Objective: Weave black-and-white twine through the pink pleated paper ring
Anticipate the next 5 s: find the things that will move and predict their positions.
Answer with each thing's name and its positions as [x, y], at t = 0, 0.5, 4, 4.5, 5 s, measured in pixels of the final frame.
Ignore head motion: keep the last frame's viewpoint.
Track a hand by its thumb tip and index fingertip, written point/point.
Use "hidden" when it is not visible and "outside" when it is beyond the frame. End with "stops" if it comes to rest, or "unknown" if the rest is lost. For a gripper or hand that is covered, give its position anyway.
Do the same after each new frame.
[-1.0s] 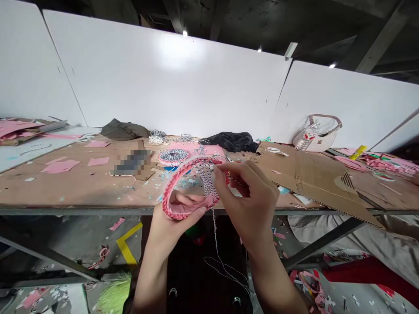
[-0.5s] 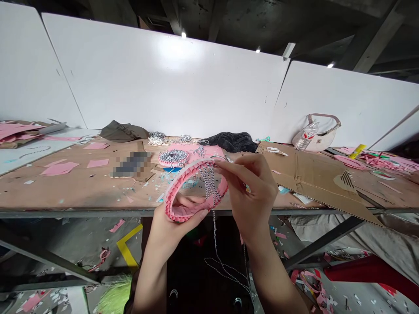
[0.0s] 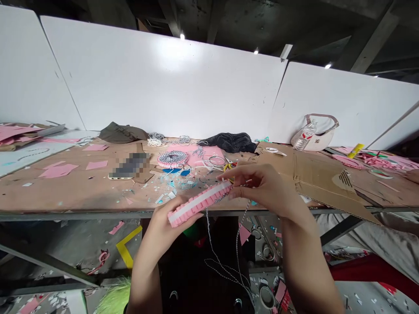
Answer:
pink pleated paper ring: [200, 202] [202, 201] hidden hidden [218, 173]
black-and-white twine: [215, 253] [214, 255] hidden hidden [232, 168]
left hand: [199, 214]/[191, 212] [205, 211]/[199, 205] [114, 174]/[126, 161] unknown

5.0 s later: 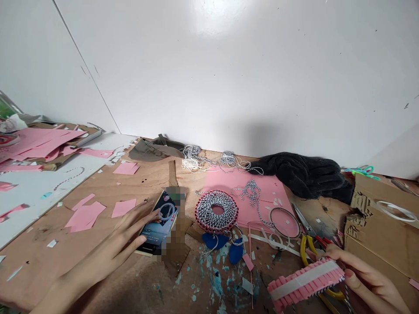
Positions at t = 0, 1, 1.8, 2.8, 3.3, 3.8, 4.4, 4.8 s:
black-and-white twine: [348, 298] outside outside outside [349, 313] [349, 311] stops
left hand: [143, 235]/[159, 214] [146, 232]/[159, 209] [144, 225]/[155, 204] [144, 229]/[158, 208] unknown

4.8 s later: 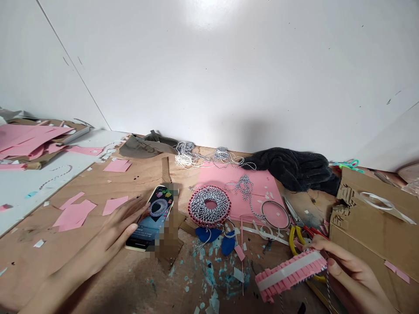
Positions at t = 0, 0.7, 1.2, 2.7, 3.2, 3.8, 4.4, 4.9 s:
pink pleated paper ring: [291, 275] [291, 274] [290, 273] [293, 274] [293, 274] [285, 271] outside hidden
black-and-white twine: [328, 290] [328, 290] [328, 289] [331, 290] [331, 290] [327, 292] outside hidden
right hand: [320, 254]/[310, 247] [320, 255]/[310, 247] [320, 254]/[311, 246] [324, 258]/[315, 248] [324, 255]/[314, 247] [318, 254]/[306, 246] outside/[340, 302] unknown

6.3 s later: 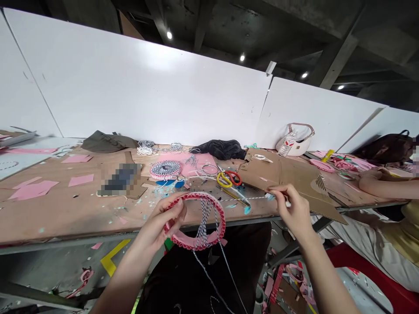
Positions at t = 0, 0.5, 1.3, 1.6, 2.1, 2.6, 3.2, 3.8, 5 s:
pink pleated paper ring: [195, 221] [158, 247] [168, 253] [170, 255] [173, 245] [183, 249] [200, 241] [199, 226] [199, 233]
black-and-white twine: [204, 234] [196, 242] [175, 263] [182, 260] [185, 260] [189, 259] [211, 269] [219, 265] [223, 297]
left hand: [185, 201]/[181, 213] [145, 218]/[142, 234] [156, 226]/[162, 231] [156, 230]/[164, 232] [160, 217]/[150, 236] [172, 219]/[162, 238] [199, 239]/[200, 227] [196, 235]/[204, 221] [194, 208]/[198, 213]

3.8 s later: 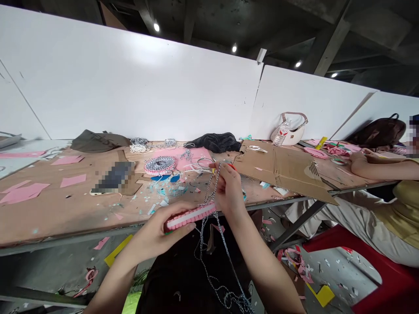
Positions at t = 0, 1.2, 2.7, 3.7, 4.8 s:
pink pleated paper ring: [192, 215] [192, 221] [193, 260] hidden hidden
black-and-white twine: [213, 249] [216, 277] [236, 270] [232, 275] [207, 289]
left hand: [190, 223]/[198, 210] [186, 197]/[191, 203] [199, 224]/[197, 236] unknown
right hand: [219, 160]/[212, 165] [198, 217]/[202, 215] [249, 224]/[237, 212] [238, 203]/[236, 211] [330, 219]/[325, 217]

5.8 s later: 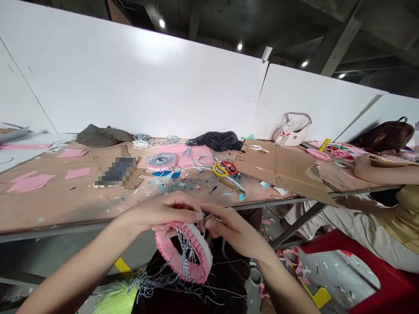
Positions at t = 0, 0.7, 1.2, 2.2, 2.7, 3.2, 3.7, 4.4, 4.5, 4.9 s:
pink pleated paper ring: [184, 251] [175, 252] [176, 250] [171, 254] [165, 260] [159, 266] [178, 253] [196, 246] [202, 238] [201, 219]
black-and-white twine: [177, 279] [182, 274] [167, 273] [174, 281] [164, 288] [154, 295] [185, 292] [196, 280] [207, 270] [209, 259]
left hand: [200, 216]/[197, 230] [180, 222]/[172, 232] [176, 213]/[169, 224] [173, 215]/[176, 227] unknown
right hand: [210, 219]/[197, 218] [314, 170]/[312, 177] [300, 192]/[292, 193] unknown

